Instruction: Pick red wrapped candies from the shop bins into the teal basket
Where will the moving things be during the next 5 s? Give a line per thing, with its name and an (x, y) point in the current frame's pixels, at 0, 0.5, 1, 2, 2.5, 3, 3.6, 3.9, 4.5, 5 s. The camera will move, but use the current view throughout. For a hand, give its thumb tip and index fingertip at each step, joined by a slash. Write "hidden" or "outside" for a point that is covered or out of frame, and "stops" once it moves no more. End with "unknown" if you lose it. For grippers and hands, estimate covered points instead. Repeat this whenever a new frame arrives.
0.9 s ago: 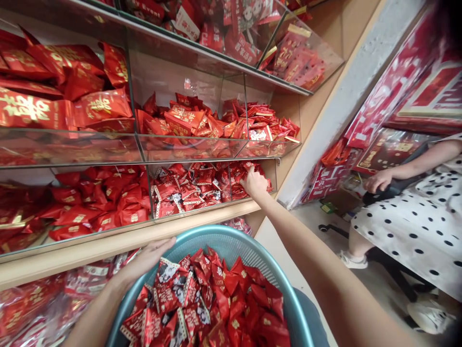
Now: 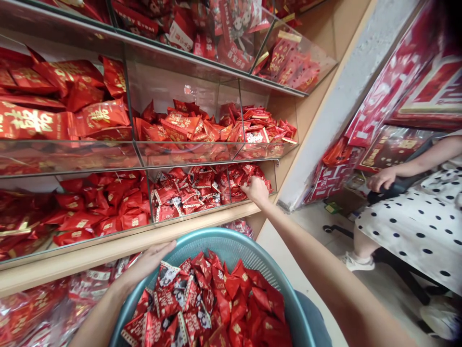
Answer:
teal plastic basket: (211, 302) (209, 308) (208, 311) (207, 303) (209, 300) (208, 307) (206, 311) (206, 310) (205, 307) (206, 293)
red wrapped candy: (245, 184) (248, 197) (221, 245) (208, 271) stops
red candy with white flower print: hidden hidden hidden hidden (266, 181) (258, 184) (201, 253) stops
right hand: (244, 187)/(248, 184) (251, 193)/(252, 191) (227, 241)/(228, 241) (271, 183)/(263, 179) (272, 183)/(266, 182) (266, 194)/(260, 187) (211, 245)/(208, 240) (213, 244)/(212, 241) (215, 244)/(214, 243) (263, 189)/(257, 187)

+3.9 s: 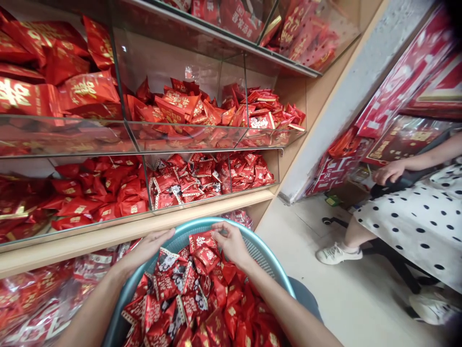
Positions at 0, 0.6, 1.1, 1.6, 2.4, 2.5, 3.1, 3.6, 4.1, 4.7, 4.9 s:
teal plastic basket: (204, 294) (203, 291) (204, 278) (204, 280) (203, 293) (202, 295) (202, 297) (203, 293) (200, 282) stops
red candy with white print: hidden hidden hidden (267, 178) (244, 214) (235, 230) (224, 240) (221, 241) (229, 248) stops
right hand: (212, 232)/(211, 229) (214, 232)/(213, 231) (264, 179)/(258, 176) (267, 181)/(263, 181) (250, 201)/(253, 206) (239, 215)/(241, 219) (223, 233)/(225, 237) (217, 237)/(218, 238) (259, 178)/(254, 177) (266, 169)/(262, 166) (267, 167)/(264, 167)

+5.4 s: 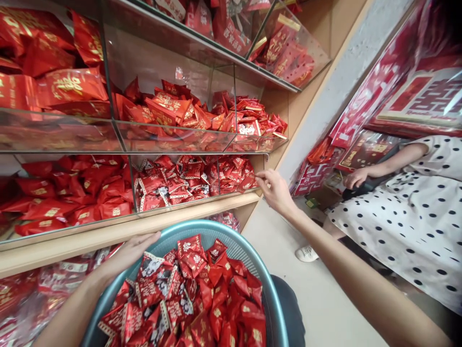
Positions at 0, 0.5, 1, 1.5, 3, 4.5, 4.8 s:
teal plastic basket: (185, 296) (185, 297) (185, 296) (185, 295) (187, 290) (184, 307) (186, 307)
small red wrapped candy: (251, 180) (213, 237) (206, 240) (205, 241) (205, 242) (205, 242) hidden
red candy with white print: hidden hidden hidden hidden (258, 182) (220, 256) (212, 249)
right hand: (256, 179)/(253, 180) (216, 230)/(215, 232) (207, 235)/(208, 236) (206, 239)/(207, 239) (266, 177)/(262, 179) (229, 256)/(233, 259) (222, 249)/(226, 252)

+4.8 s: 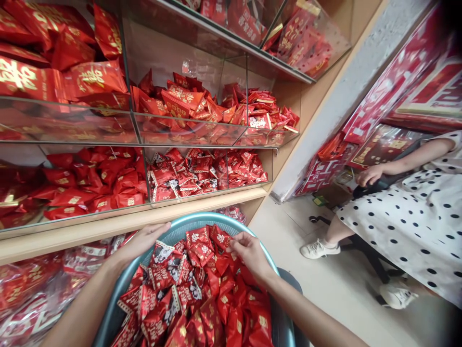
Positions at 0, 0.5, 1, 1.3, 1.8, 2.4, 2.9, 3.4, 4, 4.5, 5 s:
teal plastic basket: (196, 291) (194, 292) (194, 290) (195, 285) (196, 282) (195, 286) (195, 289) (196, 282) (195, 286) stops
red candy with white print: (221, 239) (211, 235) (216, 237) (218, 237) (218, 237) (218, 237) (218, 237) (218, 237) (218, 237) hidden hidden
red candy with white flower print: hidden hidden hidden hidden hidden (257, 175) (262, 179) (262, 181) (246, 199) (227, 246) (225, 237)
right hand: (230, 240)/(234, 243) (218, 236)/(224, 238) (227, 232)/(229, 230) (251, 189)/(249, 188) (244, 176)/(248, 184) (256, 173)/(258, 178) (265, 177)/(269, 184) (266, 180)/(268, 186) (256, 200)/(255, 206) (235, 241)/(239, 249) (236, 234)/(236, 242)

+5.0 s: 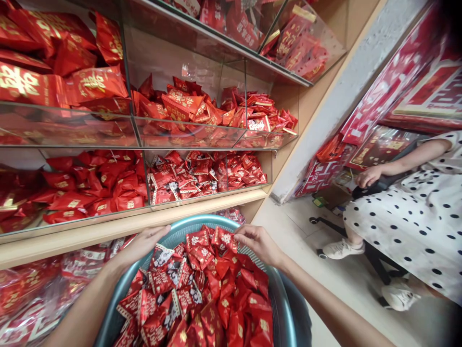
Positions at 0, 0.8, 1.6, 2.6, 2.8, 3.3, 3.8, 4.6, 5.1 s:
red candy with white flower print: (225, 239) (226, 224) (218, 235) (220, 238) (220, 238) (220, 238) (220, 238) hidden hidden
red candy with white print: hidden hidden hidden hidden (259, 176) (261, 176) (232, 223) (223, 241) (219, 241)

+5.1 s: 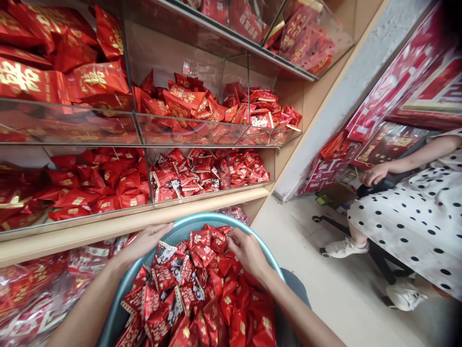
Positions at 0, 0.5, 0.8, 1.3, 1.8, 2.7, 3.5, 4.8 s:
red wrapped candy: hidden hidden hidden hidden (249, 174) (246, 197) (221, 237) (207, 239)
right hand: (230, 239)/(227, 244) (225, 235)/(223, 243) (227, 237)/(225, 242) (239, 215)/(238, 219) (249, 180)/(246, 180) (263, 208)/(258, 203) (233, 238)/(227, 234) (208, 239)/(200, 235)

